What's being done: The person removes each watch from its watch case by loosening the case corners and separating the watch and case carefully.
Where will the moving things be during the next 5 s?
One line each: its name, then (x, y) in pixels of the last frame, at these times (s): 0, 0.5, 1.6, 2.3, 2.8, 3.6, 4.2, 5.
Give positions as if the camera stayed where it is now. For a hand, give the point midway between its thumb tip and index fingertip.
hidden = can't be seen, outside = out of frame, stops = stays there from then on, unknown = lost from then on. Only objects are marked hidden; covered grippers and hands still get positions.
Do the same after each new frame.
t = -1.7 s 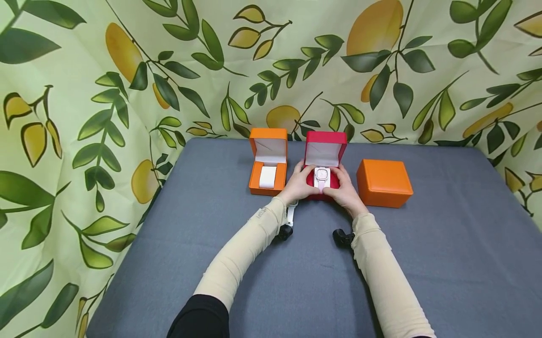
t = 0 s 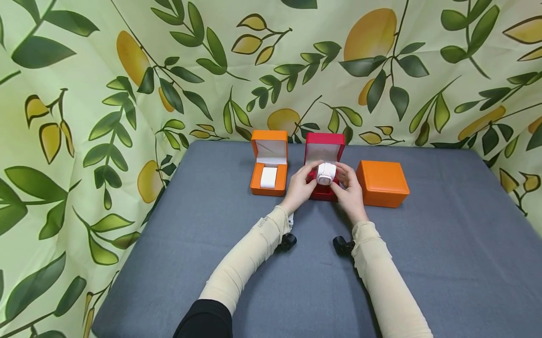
pink wristwatch: (324, 178) (327, 174) (324, 182) (330, 186) stops
white watch cushion: (326, 173) (328, 175) (324, 186) (325, 188) (322, 188) stops
left hand: (323, 170) (324, 170) (322, 184) (325, 187) (323, 186) (321, 186) stops
right hand: (337, 172) (339, 172) (336, 181) (330, 185) stops

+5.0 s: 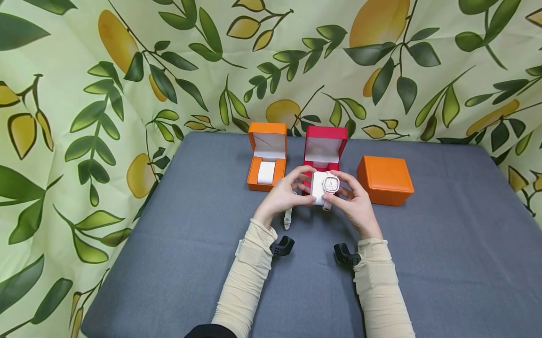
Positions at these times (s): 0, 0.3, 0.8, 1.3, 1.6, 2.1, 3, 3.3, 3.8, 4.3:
pink wristwatch: (331, 185) (331, 186) (333, 187) (333, 186) (334, 185) (338, 182) (340, 182) (342, 183) (346, 182) (346, 193)
right hand: (331, 184) (332, 184) (332, 186) (333, 184) (333, 183) (338, 179) (342, 178) (344, 179) (349, 180) (350, 193)

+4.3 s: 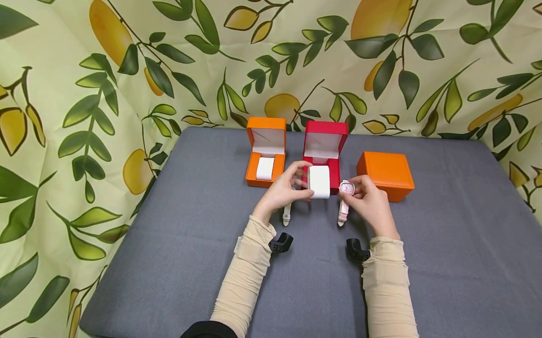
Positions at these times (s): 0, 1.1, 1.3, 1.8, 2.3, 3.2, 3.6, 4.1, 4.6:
pink wristwatch: (346, 190) (344, 201) (345, 200) (353, 212) stops
white watch cushion: (319, 182) (320, 182) (319, 180) (320, 177) (320, 171) (321, 167) (321, 167) (321, 171) (321, 173)
left hand: (316, 179) (317, 179) (316, 178) (317, 174) (317, 169) (318, 167) (320, 170) (322, 174) (322, 174)
right hand: (350, 190) (349, 200) (350, 200) (346, 185) (332, 173) (333, 171) (331, 174) (329, 177) (323, 182)

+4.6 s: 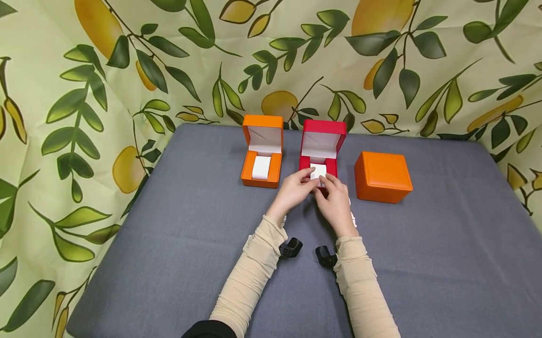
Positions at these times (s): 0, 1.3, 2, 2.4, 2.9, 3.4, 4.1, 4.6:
left hand: (320, 174) (322, 179) (326, 179) (356, 185) (387, 186) (386, 190) (387, 181) (383, 183)
right hand: (321, 183) (330, 178) (393, 176) (396, 181) stops

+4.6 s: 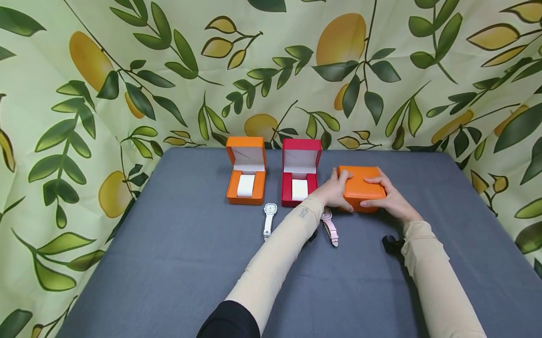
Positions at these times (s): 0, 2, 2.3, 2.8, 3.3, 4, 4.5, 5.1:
right hand: (368, 191) (392, 177) (391, 176) (388, 190) (378, 195) (379, 186) (382, 167) (381, 156)

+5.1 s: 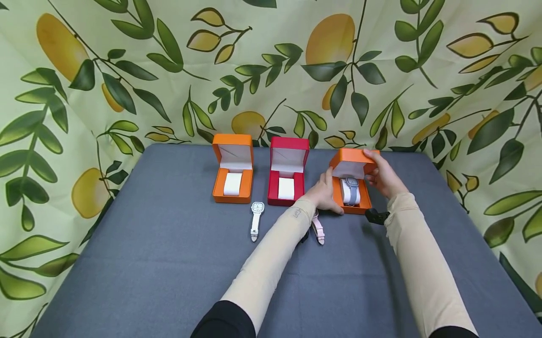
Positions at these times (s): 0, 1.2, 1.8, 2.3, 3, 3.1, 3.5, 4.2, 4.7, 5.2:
blue-grey wristwatch: (352, 185) (352, 185) (352, 185) (351, 184) (353, 185) (354, 186) (356, 187) (358, 186) (363, 188) (366, 187)
white watch cushion: (348, 192) (348, 192) (348, 192) (348, 190) (350, 189) (350, 190) (352, 189) (353, 185) stops
left hand: (343, 189) (344, 191) (350, 185) (352, 187) (353, 188) (353, 187) (353, 186) (354, 184) (359, 183) (360, 184)
right hand: (367, 156) (369, 180) (359, 185) (360, 189) (361, 190) (362, 189) (363, 189) (365, 187) stops

